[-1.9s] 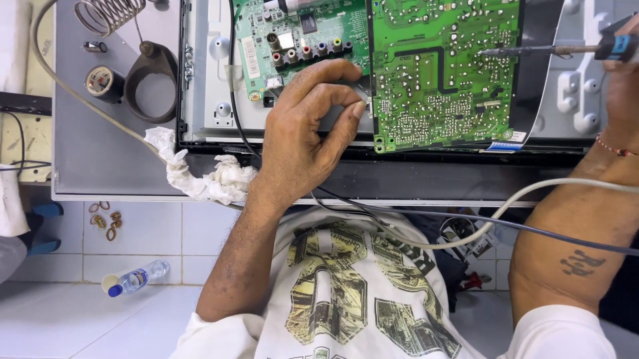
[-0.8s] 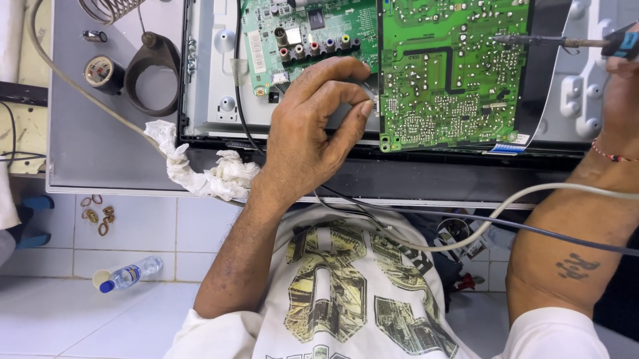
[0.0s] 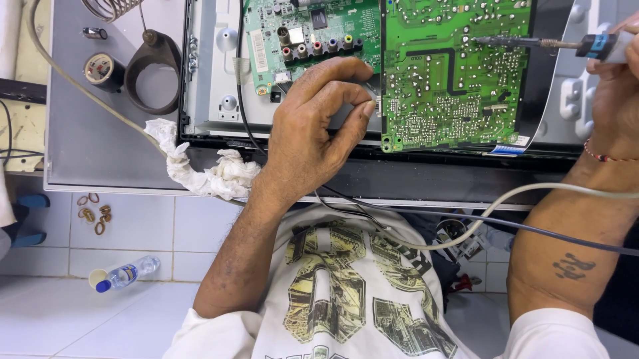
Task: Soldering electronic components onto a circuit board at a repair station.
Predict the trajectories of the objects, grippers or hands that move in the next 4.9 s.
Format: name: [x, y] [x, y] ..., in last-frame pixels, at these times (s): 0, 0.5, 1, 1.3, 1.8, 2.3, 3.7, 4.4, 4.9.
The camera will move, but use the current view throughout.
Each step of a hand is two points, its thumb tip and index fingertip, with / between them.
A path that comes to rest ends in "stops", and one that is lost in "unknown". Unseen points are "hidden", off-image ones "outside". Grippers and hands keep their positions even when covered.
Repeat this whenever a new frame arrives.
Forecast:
soldering iron with blue-labeled collar: [575, 45] [576, 46] [574, 45] [577, 45] [578, 45] [594, 43] [588, 44] [594, 43] [589, 42]
right hand: [624, 46]/[629, 33] [625, 47]/[629, 28] [625, 44]/[625, 28] [627, 45]/[629, 29] [627, 47]/[633, 35] outside outside outside outside/[636, 35]

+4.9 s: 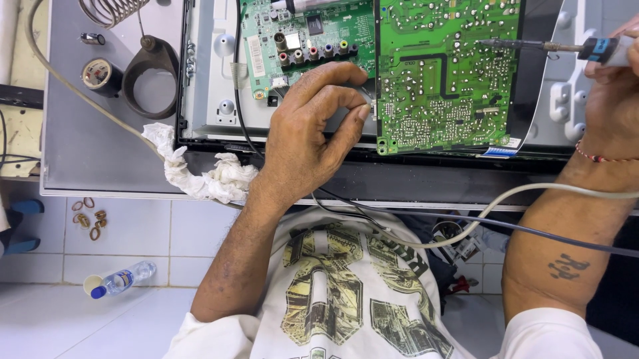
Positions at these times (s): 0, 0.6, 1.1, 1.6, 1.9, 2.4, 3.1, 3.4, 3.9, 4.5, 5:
soldering iron with blue-labeled collar: [576, 48] [578, 48] [579, 48] [582, 50] [582, 49] [568, 50] [569, 48] [565, 48] [572, 47] [563, 48] [558, 49]
right hand: [626, 43]/[621, 41] [631, 44]/[622, 40] [632, 41]/[622, 43] [637, 43]/[620, 45] outside/[621, 41] [619, 49]/[616, 36] [620, 46]/[618, 36] [618, 44]/[615, 35] [620, 48]/[617, 37] [616, 47]/[611, 34] [610, 49]/[610, 32]

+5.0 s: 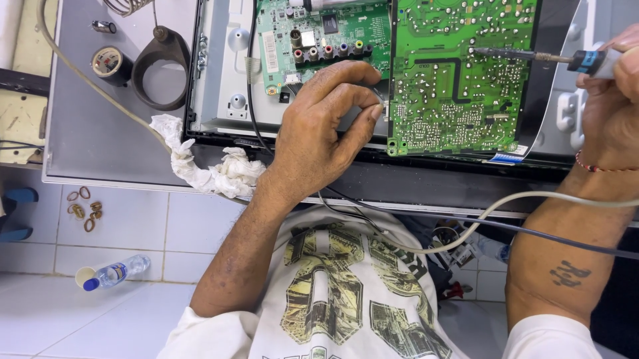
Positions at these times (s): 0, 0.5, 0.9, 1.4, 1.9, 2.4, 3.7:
soldering iron with blue-labeled collar: [567, 60] [570, 64] [575, 65] [575, 65] [581, 62] [566, 69] [563, 67]
right hand: [618, 62]/[618, 46] [620, 65]/[619, 52] [624, 68]/[623, 54] [626, 70]/[629, 53] [630, 66]/[632, 53] [616, 75]/[613, 61] [612, 72]/[610, 61]

